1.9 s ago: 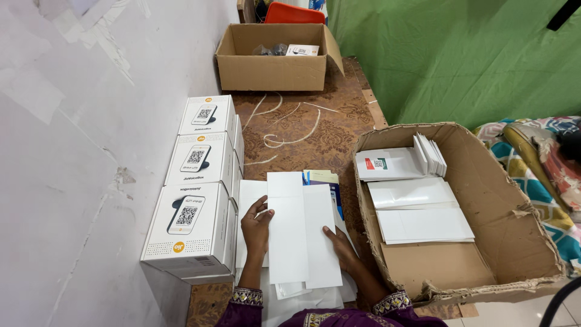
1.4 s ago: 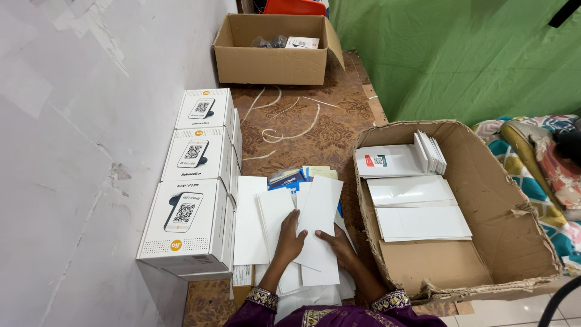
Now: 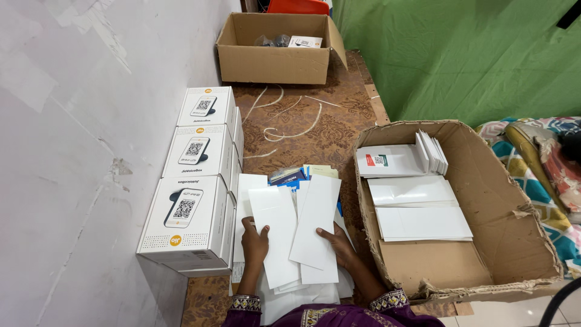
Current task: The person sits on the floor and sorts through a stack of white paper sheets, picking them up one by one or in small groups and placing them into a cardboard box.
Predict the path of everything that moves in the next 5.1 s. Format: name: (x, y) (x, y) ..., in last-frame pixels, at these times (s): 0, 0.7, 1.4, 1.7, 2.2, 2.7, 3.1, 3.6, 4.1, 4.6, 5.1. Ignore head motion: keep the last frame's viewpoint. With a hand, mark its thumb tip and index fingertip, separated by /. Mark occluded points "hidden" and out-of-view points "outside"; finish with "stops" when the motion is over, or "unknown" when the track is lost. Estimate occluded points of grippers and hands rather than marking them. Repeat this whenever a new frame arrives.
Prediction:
bunch of white paper sheets: (317, 227) (314, 231) (315, 228) (337, 207) (325, 218) (333, 219) (365, 215) (439, 195) (429, 222) (424, 223) (424, 226)
left hand: (268, 225)/(254, 220) (305, 243)/(286, 214) (305, 231)/(291, 209) (310, 223)/(305, 206) (311, 226)/(305, 206) (317, 245)/(309, 233) (320, 235)/(315, 221) (401, 200)/(391, 180) (396, 209)/(390, 213) (397, 209)/(386, 214) (397, 208)/(381, 207)
right hand: (317, 230)/(320, 220) (320, 224)/(320, 220) (314, 232)/(319, 217) (322, 222)/(323, 215) (319, 227)/(325, 214) (337, 219)/(348, 206) (397, 218)/(404, 209) (480, 201)/(482, 194) (477, 225)/(479, 222) (453, 223)/(461, 217) (451, 227)/(459, 218)

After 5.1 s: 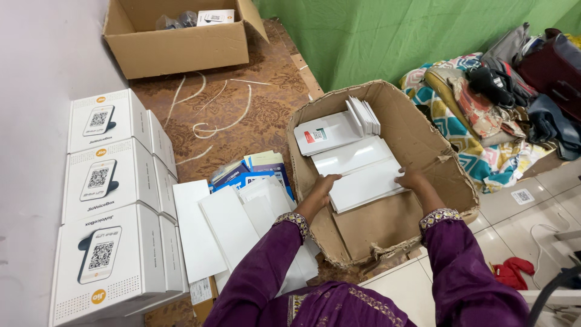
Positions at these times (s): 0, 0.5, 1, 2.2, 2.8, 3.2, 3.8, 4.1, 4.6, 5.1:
bunch of white paper sheets: hidden hidden (233, 242) (235, 230) (229, 221) (260, 212) (272, 222) stops
left hand: (341, 175)/(327, 177) (298, 183)/(303, 176) (237, 223)/(225, 213) (259, 246)/(233, 226) (250, 229)/(232, 214) (269, 231)/(264, 221) (257, 239)/(222, 227) (262, 236)/(220, 223) (258, 236)/(218, 221) (255, 236)/(220, 221)
right hand: (390, 180)/(396, 169) (352, 177)/(354, 165) (264, 222)/(263, 212) (261, 231)/(260, 223) (259, 235)/(259, 226) (269, 220)/(266, 221) (273, 216)/(273, 213) stops

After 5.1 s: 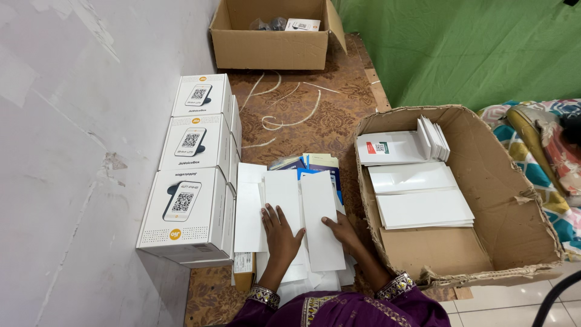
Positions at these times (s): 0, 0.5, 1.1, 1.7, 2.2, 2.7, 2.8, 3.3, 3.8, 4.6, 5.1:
left hand: (303, 229)/(275, 207) (301, 229)/(281, 209) (297, 230)/(280, 206) (299, 232)/(273, 202) (295, 232)/(268, 201) (292, 226)/(269, 204) (289, 224)/(275, 206) (284, 218)/(275, 203) (313, 231)/(302, 209) (301, 231)/(269, 207) (295, 231)/(261, 207)
right hand: (323, 218)/(323, 213) (321, 219)/(322, 214) (321, 218)/(322, 213) (322, 218)/(322, 212) (321, 218)/(324, 212) (322, 219)/(324, 213) (322, 218)/(323, 213) (326, 216)/(330, 211) (334, 210)/(329, 214) (318, 224)/(321, 218) (317, 225)/(321, 218)

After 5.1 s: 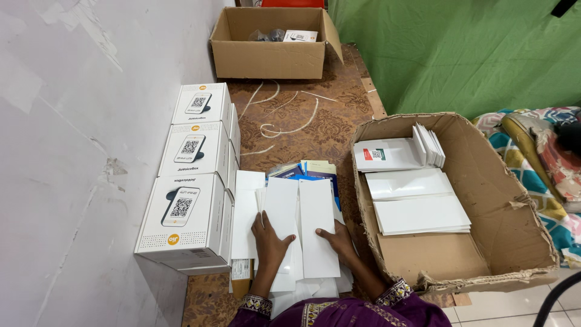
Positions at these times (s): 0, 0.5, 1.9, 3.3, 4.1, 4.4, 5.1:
left hand: (295, 237)/(262, 213) (290, 238)/(258, 213) (266, 223)/(257, 209) (294, 238)/(264, 216) (295, 241)/(257, 207) (283, 235)/(263, 217) (273, 222)/(266, 214)

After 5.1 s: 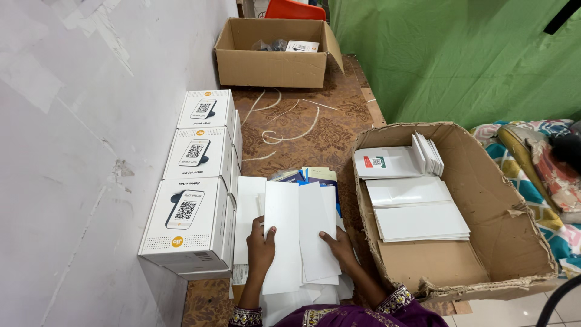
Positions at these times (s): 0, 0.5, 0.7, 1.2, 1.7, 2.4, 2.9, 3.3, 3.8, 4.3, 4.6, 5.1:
bunch of white paper sheets: (318, 233) (317, 233) (315, 235) (316, 239) (314, 240) (315, 241) (315, 241) (316, 240) (313, 240) (313, 233) (320, 214) (322, 224)
left hand: (274, 227)/(267, 218) (275, 231)/(263, 217) (280, 230)/(267, 214) (318, 250)/(300, 223) (289, 242)/(263, 220) (277, 239)/(261, 228) (265, 228)/(255, 220) (276, 229)/(258, 208) (306, 251)/(288, 221) (305, 239)/(290, 217) (300, 230)/(297, 215) (302, 233)/(300, 217)
right hand: (321, 233)/(322, 229) (321, 233)/(324, 229) (323, 233)/(324, 230) (318, 238)/(322, 231) (317, 237)/(319, 231) (319, 237)/(321, 231) (320, 236)/(320, 233) (320, 236)/(320, 232) (315, 239)/(319, 234) (317, 236)/(322, 225) (324, 228)/(324, 217) (321, 232)/(325, 219)

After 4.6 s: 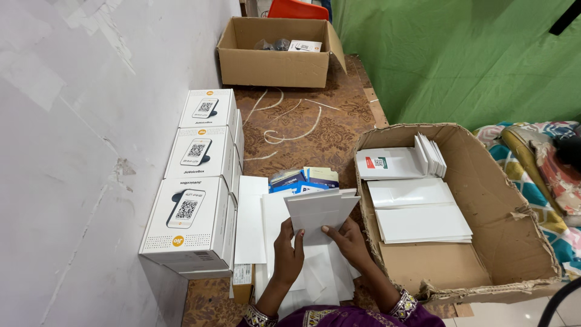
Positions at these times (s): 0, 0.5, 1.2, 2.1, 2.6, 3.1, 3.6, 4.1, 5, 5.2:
bunch of white paper sheets: (321, 214) (324, 224) (325, 227) (426, 194) (421, 201) (411, 195) stops
left hand: (301, 230)/(298, 216) (303, 233)/(301, 217) (309, 246)/(306, 239) (380, 193)/(373, 180) (390, 197)/(375, 192) (387, 188)/(377, 188) (388, 193)/(380, 199) (394, 200)/(397, 193) (307, 253)/(282, 224) (305, 251)/(284, 224)
right hand: (325, 228)/(325, 217) (323, 232)/(326, 220) (332, 230)/(334, 216) (467, 193)/(471, 189) (459, 200)/(461, 196) (444, 201)/(448, 193) (438, 205)/(443, 198) (422, 209)/(424, 196) (315, 236)/(314, 231) (312, 233)/(309, 230)

